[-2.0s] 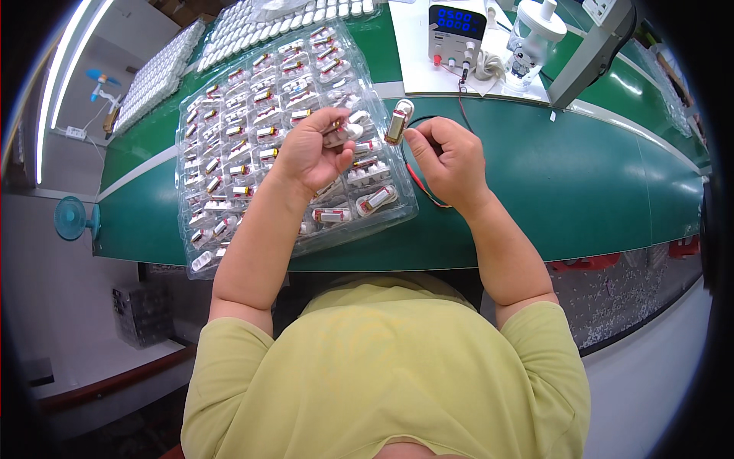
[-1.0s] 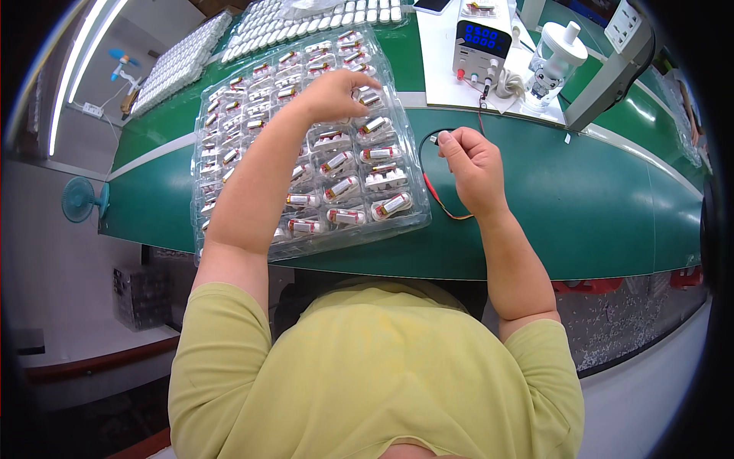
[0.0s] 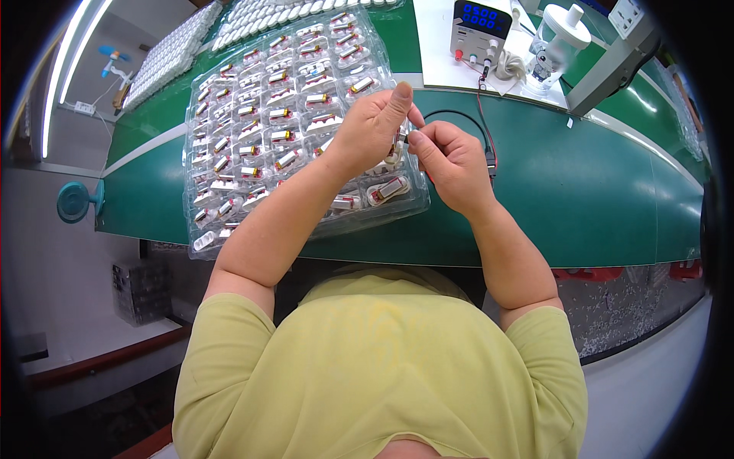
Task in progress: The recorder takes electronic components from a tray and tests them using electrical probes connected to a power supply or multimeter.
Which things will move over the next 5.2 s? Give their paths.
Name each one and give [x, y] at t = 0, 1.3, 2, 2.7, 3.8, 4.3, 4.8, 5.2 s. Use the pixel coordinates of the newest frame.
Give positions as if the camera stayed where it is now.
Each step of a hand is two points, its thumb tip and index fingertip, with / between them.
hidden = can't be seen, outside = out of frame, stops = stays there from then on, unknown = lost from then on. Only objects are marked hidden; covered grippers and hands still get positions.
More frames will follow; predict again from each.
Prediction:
black test cable with plug and red lead: [406, 138] [445, 115] [429, 122] [427, 125] [460, 113] [442, 115] [434, 116] [423, 122]
white battery module: [396, 142] [428, 104] [416, 114] [357, 59] [358, 67] stops
white battery module: [350, 52] [350, 41] [362, 142] hidden hidden [427, 103] [426, 101] [414, 113]
white battery module: [345, 39] [345, 39] [345, 39] [345, 39] [345, 39] [346, 37] [356, 60] [356, 119]
left hand: [408, 85]/[414, 126] [348, 51]/[339, 42] [376, 118]/[374, 99] [346, 68]/[344, 55] [438, 86]/[440, 119] [344, 39]/[338, 33] [339, 49]/[352, 49] [348, 91]/[362, 93]
right hand: [414, 137]/[415, 150] [441, 118]/[451, 113] [431, 125]/[437, 135] [430, 124]/[435, 142] [414, 144]/[418, 151] [441, 119]/[451, 115] [434, 122]/[442, 128] [424, 127]/[430, 136]

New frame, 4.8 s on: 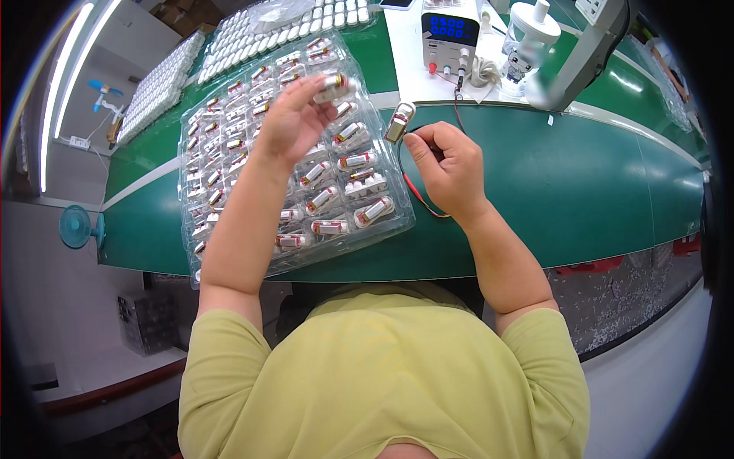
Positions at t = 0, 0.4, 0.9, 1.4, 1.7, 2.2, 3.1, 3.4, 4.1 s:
black test cable with plug and red lead: [409, 134] [400, 141] [414, 132] [402, 140] [386, 148] [443, 131] [418, 132] [416, 128] [399, 150]
white battery module: [399, 122] [390, 134] [312, 85] [322, 80] [328, 77] stops
white battery module: [330, 87] [336, 146] [329, 124] [324, 107] [370, 147] [380, 139] [401, 122] [405, 120] [383, 152]
white battery module: [320, 54] [320, 54] [320, 54] [320, 54] [320, 54] [320, 54] [314, 45] [293, 57] hidden
left hand: [314, 77]/[327, 76] [327, 119]/[340, 119] [322, 94]/[316, 79] [326, 63]/[338, 78] [357, 86]/[401, 110] [423, 123]/[423, 140] [310, 53]/[305, 51] [282, 61]/[291, 56] [392, 170]/[402, 136]
right hand: [410, 141]/[419, 145] [401, 146]/[409, 154] [419, 131]/[424, 148] [405, 142]/[409, 156] [389, 156]/[394, 163] [399, 162]/[399, 167] [414, 141]/[424, 134] [415, 133]/[417, 142] [397, 155]/[404, 162]

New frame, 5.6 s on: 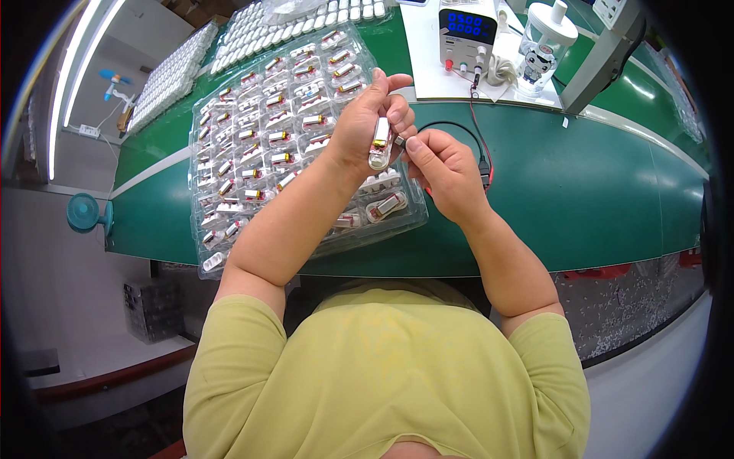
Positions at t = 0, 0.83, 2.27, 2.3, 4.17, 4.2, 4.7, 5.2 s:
black test cable with plug and red lead: [403, 141] [426, 135] [413, 143] [414, 142] [416, 127] [419, 127] [428, 199] [410, 226]
white battery module: [380, 141] [414, 122] [397, 147] [399, 145] hidden hidden hidden hidden
white battery module: [333, 39] [333, 39] hidden hidden [410, 147] [414, 150] [348, 180] [386, 227]
left hand: [374, 70]/[411, 80] [393, 59]/[400, 75] [402, 169]/[406, 134] [403, 166]/[408, 131] [411, 104]/[417, 118] [412, 107]/[416, 122] [321, 176]/[339, 167] [376, 230]/[394, 217]
right hand: [411, 143]/[403, 156] [428, 137]/[432, 147] [408, 148]/[415, 161] [409, 149]/[415, 160] [425, 124]/[412, 136] [426, 124]/[412, 137] [409, 158]/[414, 174] [415, 221]/[405, 238]

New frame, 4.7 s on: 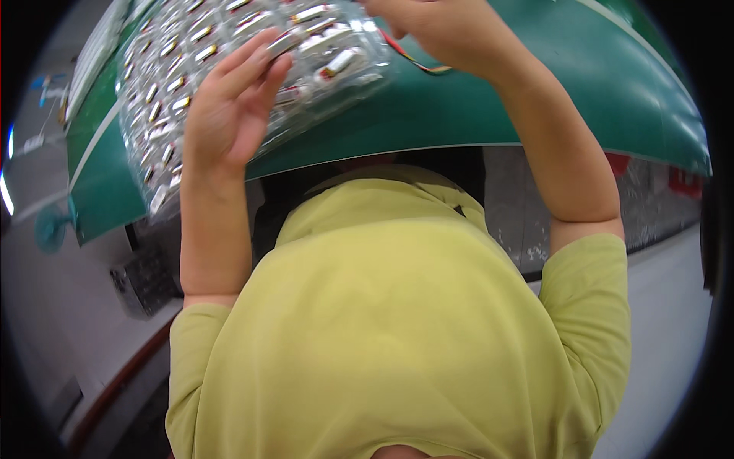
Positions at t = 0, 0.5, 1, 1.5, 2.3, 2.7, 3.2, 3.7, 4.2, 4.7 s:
black test cable with plug and red lead: [392, 42] [371, 66] [356, 86] [364, 89] [344, 1] [327, 2] outside outside outside outside
white battery module: [283, 44] [345, 87] [332, 89] [341, 89] [301, 2] outside outside outside stops
left hand: [246, 46]/[271, 34] [326, 88]/[351, 75] [320, 90]/[346, 77] [330, 98]/[349, 81] [298, 73]/[287, 54] [315, 19]/outside [335, 5]/outside outside outside outside
right hand: outside/[368, 16] [377, 57]/[367, 86] [364, 88]/[374, 104] [372, 92]/[388, 105] [343, 10]/outside [329, 5]/[345, 8] outside/[367, 17] outside/[387, 10] outside/[376, 14] outside

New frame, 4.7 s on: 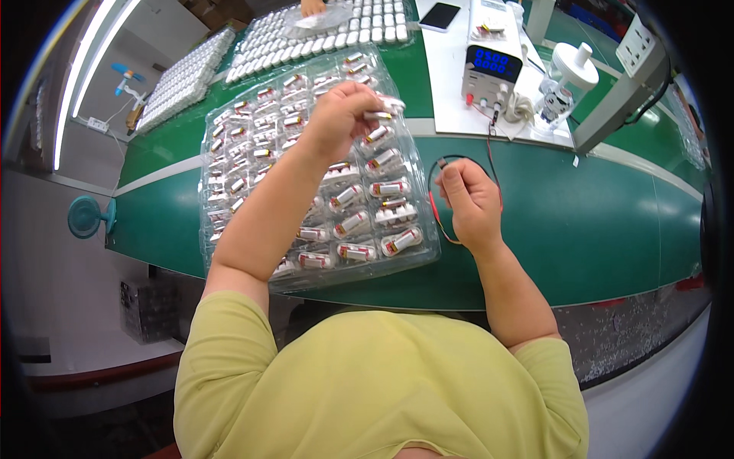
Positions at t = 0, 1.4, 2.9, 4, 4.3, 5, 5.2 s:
black test cable with plug and red lead: [444, 165] [435, 190] [458, 157] [446, 171] [445, 171] [453, 156] [455, 153]
white battery module: [384, 110] hidden [444, 150] [319, 59] [320, 62] [323, 69] [323, 69]
white battery module: hidden hidden [334, 67] hidden hidden [443, 154] [436, 163]
left hand: [376, 97]/[373, 98] [440, 154]/[446, 165] [337, 66]/[332, 69] [320, 69]/[311, 59] [326, 51]/[323, 57] [435, 139]/[446, 147] [435, 146]/[446, 151]
right hand: [444, 170]/[438, 187] [431, 194]/[434, 206] [457, 159]/[454, 171] [451, 168]/[452, 188] [451, 169]/[450, 187] [458, 154]/[444, 168] [461, 153]/[450, 168]

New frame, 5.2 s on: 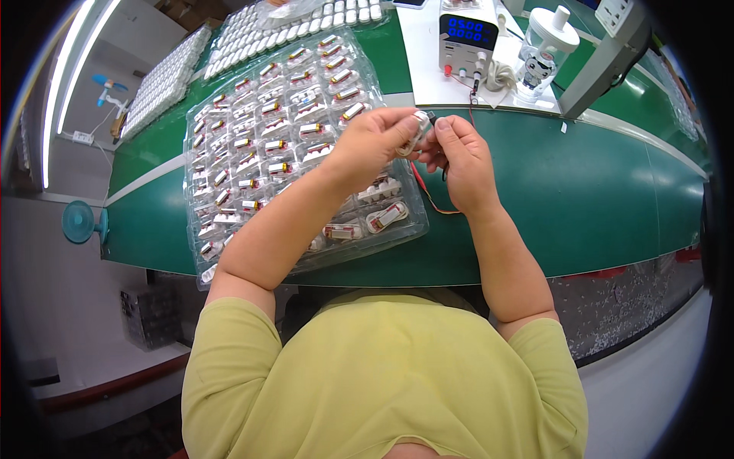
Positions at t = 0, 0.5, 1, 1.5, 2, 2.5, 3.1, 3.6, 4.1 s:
black test cable with plug and red lead: [435, 123] [420, 137] [433, 128] [433, 131] [426, 134] [453, 127] [408, 147] [405, 145] [413, 147]
white battery module: [414, 133] [409, 132] [419, 122] [414, 125] [416, 126] [335, 81] [298, 66] stops
white battery module: hidden hidden hidden [290, 69] [352, 137] [349, 118] [345, 99] [395, 140] [407, 140]
left hand: [413, 117]/[426, 122] [400, 111]/[419, 117] [369, 84]/[371, 80] [298, 66]/[296, 64] [360, 105]/[359, 105] [346, 90]/[345, 72] [331, 48]/[366, 72] [394, 82]/[425, 117] [405, 91]/[408, 109]
right hand: [440, 122]/[430, 138] [422, 138]/[425, 152] [429, 137]/[430, 147] [431, 137]/[438, 133] [429, 134]/[433, 146] [450, 127]/[455, 146] [414, 147]/[418, 156] [407, 150]/[412, 159] [413, 155]/[416, 158]

